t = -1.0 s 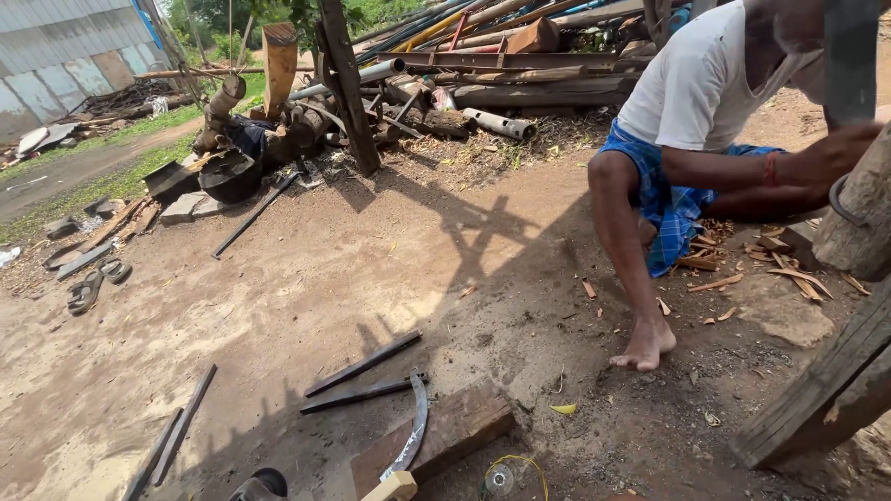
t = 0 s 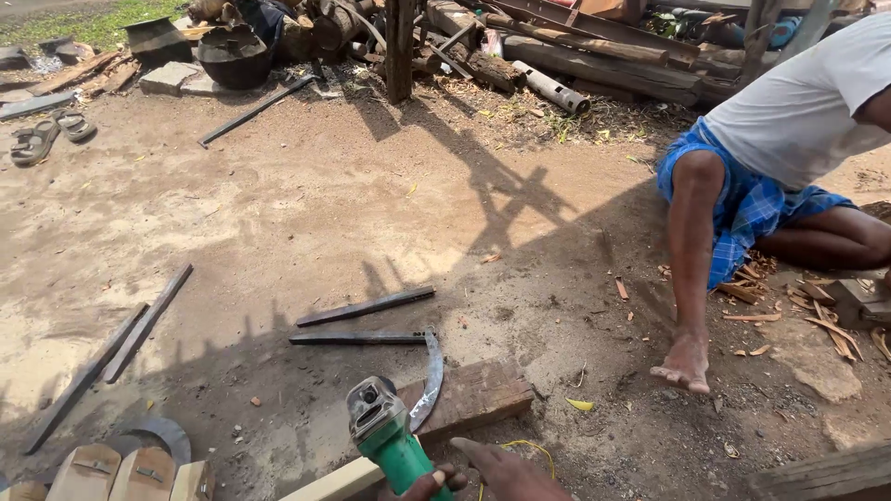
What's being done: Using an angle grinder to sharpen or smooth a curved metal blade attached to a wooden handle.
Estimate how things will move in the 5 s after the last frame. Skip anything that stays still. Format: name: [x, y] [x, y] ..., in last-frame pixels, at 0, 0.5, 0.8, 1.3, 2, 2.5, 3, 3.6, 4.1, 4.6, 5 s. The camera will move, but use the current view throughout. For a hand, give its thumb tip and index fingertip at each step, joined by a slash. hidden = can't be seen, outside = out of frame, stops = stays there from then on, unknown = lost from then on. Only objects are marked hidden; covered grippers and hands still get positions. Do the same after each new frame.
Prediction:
green angle grinder: [398, 454] [452, 447] [448, 450] [451, 443] [465, 447] [465, 447] [447, 450] [446, 445] [459, 445] [464, 446] [446, 466]
left hand: [434, 474]/[428, 464] [482, 452]/[483, 459] [459, 437]/[472, 446] [458, 434]/[465, 441] [482, 442]/[482, 451] [481, 448]/[485, 451] [460, 439]/[468, 443] [458, 430]/[475, 443] [476, 439]/[484, 453] [480, 445]/[481, 449] [458, 445]/[466, 450]
right hand: [478, 493]/[465, 436] outside/[463, 422] [461, 499]/[469, 435] [479, 487]/[486, 446] [486, 497]/[497, 459] [488, 495]/[498, 459] [468, 493]/[475, 459] [465, 490]/[471, 449] [480, 490]/[484, 453] [482, 480]/[494, 455] outside/[474, 461]

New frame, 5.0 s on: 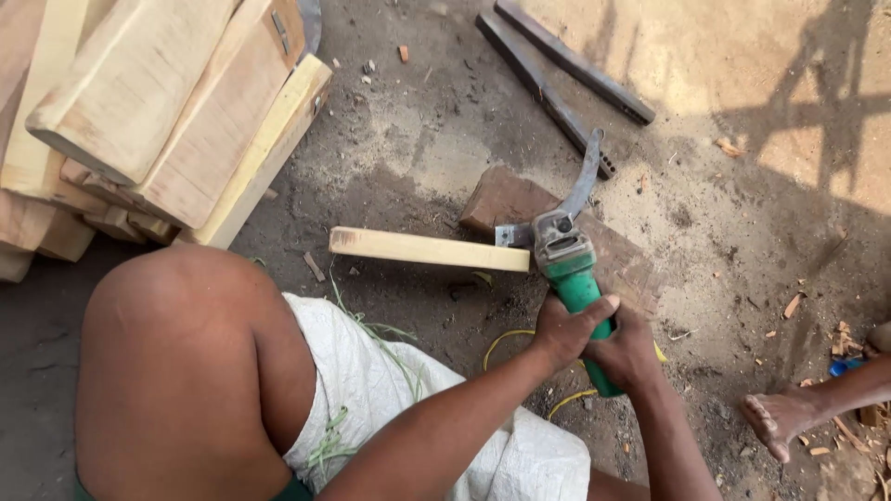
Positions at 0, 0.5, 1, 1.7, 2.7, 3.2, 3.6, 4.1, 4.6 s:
green angle grinder: [576, 292] [595, 262] [605, 273] [566, 254] [682, 332] [627, 304] [584, 294] [546, 287] [595, 239]
curved blade on pale wooden base: [443, 252] [443, 252] [443, 252] [443, 252] [411, 233] [395, 186] [365, 159] [358, 153] [354, 153]
left hand: [620, 296]/[611, 301] [629, 263]/[620, 271] [639, 283]/[623, 293] [612, 279]/[597, 259] [382, 205]/[376, 205] [389, 159]/[370, 140] [389, 136]/[350, 121] [376, 135]/[359, 131] [370, 131]/[362, 137]
right hand: [574, 339]/[593, 309] [592, 308]/[605, 285] [597, 319]/[614, 301] [550, 318]/[577, 281] [636, 377]/[655, 327] [595, 351]/[617, 311] [557, 332]/[586, 296] [533, 341]/[567, 280] [577, 284]/[603, 247]

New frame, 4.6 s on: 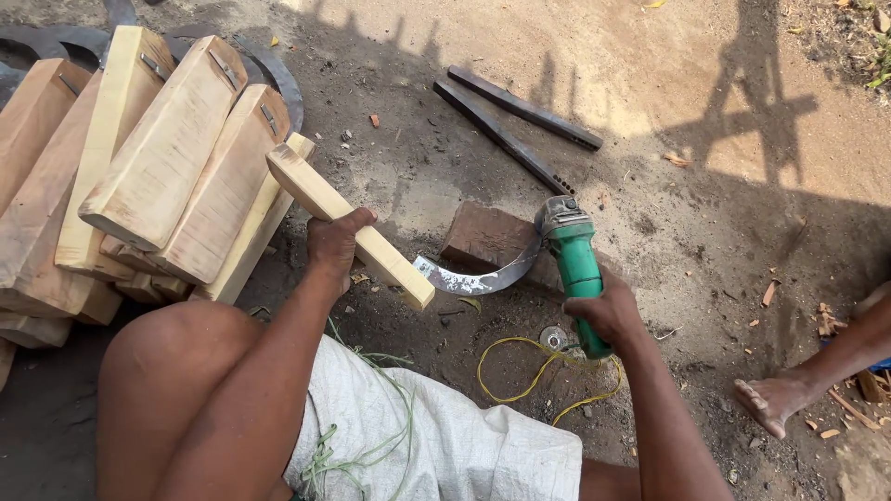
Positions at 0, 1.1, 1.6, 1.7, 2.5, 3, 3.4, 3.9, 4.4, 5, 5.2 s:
green angle grinder: [576, 270] [576, 314] [551, 328] [561, 328] [558, 349] [563, 341] [555, 330] [547, 317] [568, 293] [579, 276] [576, 311]
left hand: [369, 212]/[362, 216] [382, 213]/[343, 212] [387, 219]/[344, 219] [386, 220]/[342, 219] [382, 219]/[339, 226] [381, 221]/[342, 228] [381, 222]/[338, 230] [378, 222]/[339, 227] [375, 222]/[333, 232] [376, 218]/[366, 224] [375, 219]/[357, 223]
right hand: [568, 312]/[585, 276] [566, 360]/[582, 319] [549, 383]/[562, 344] [551, 380]/[564, 344] [552, 401]/[564, 357] [556, 395]/[566, 356] [553, 387]/[569, 340] [547, 374]/[564, 334] [566, 344]/[578, 308] [580, 325]/[587, 290] [580, 360]/[586, 315]

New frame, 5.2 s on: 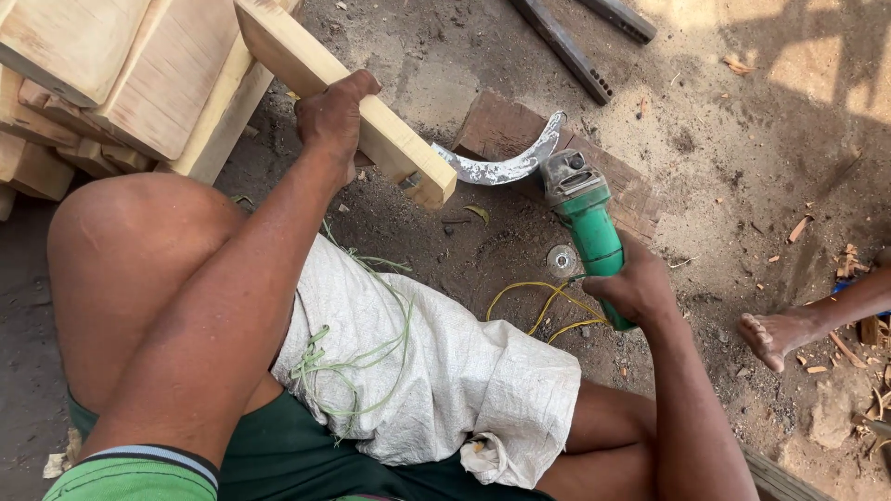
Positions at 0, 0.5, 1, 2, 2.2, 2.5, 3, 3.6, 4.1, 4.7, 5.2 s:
green angle grinder: [592, 234] [609, 221] [586, 231] [538, 243] [549, 242] [542, 243] [551, 239] [598, 189] [604, 194] [578, 229] [556, 243]
curved blade on pale wooden base: [358, 109] [373, 109] [381, 118] [414, 123] [410, 127] [407, 125] [392, 106] [387, 108] [386, 116] [392, 110] [401, 108]
left hand: [371, 90]/[351, 96] [393, 95]/[350, 88] [402, 101]/[353, 89] [431, 110]/[372, 84] [427, 107]/[371, 79] [428, 105]/[372, 79] [409, 82]/[368, 63] [403, 80]/[395, 80] [396, 80]/[387, 89] [402, 74]/[398, 84] [416, 76]/[399, 83]
right hand: [585, 286]/[601, 240] [591, 269]/[612, 234] [569, 283]/[593, 248] [522, 296]/[546, 261] [524, 293]/[548, 259] [519, 294]/[544, 255] [534, 292]/[556, 260] [587, 240]/[605, 210] [590, 248]/[613, 209] [566, 286]/[589, 248] [536, 300]/[562, 263]

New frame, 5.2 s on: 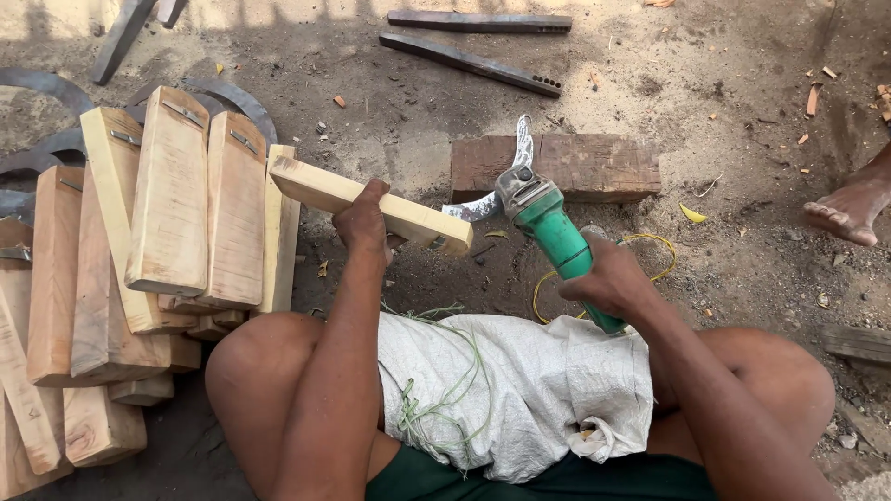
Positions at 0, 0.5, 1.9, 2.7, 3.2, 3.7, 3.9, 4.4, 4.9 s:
green angle grinder: [557, 242] [546, 243] [572, 218] [527, 246] [570, 200] [570, 153] [576, 186] [543, 255] [569, 234]
left hand: [381, 184]/[374, 193] [385, 184]/[379, 194] [390, 187]/[344, 185] [390, 178]/[339, 170] [387, 184]/[346, 174] [392, 185]/[345, 164] [393, 182]/[345, 169] [404, 186]/[347, 174] [394, 183]/[342, 176]
right hand: [567, 297]/[574, 254] [563, 299]/[573, 254] [580, 269]/[588, 225] [539, 296]/[538, 250] [582, 252]/[587, 207] [579, 200]/[589, 169] [579, 236]/[587, 192] [560, 308]/[565, 276] [585, 285]/[585, 244]

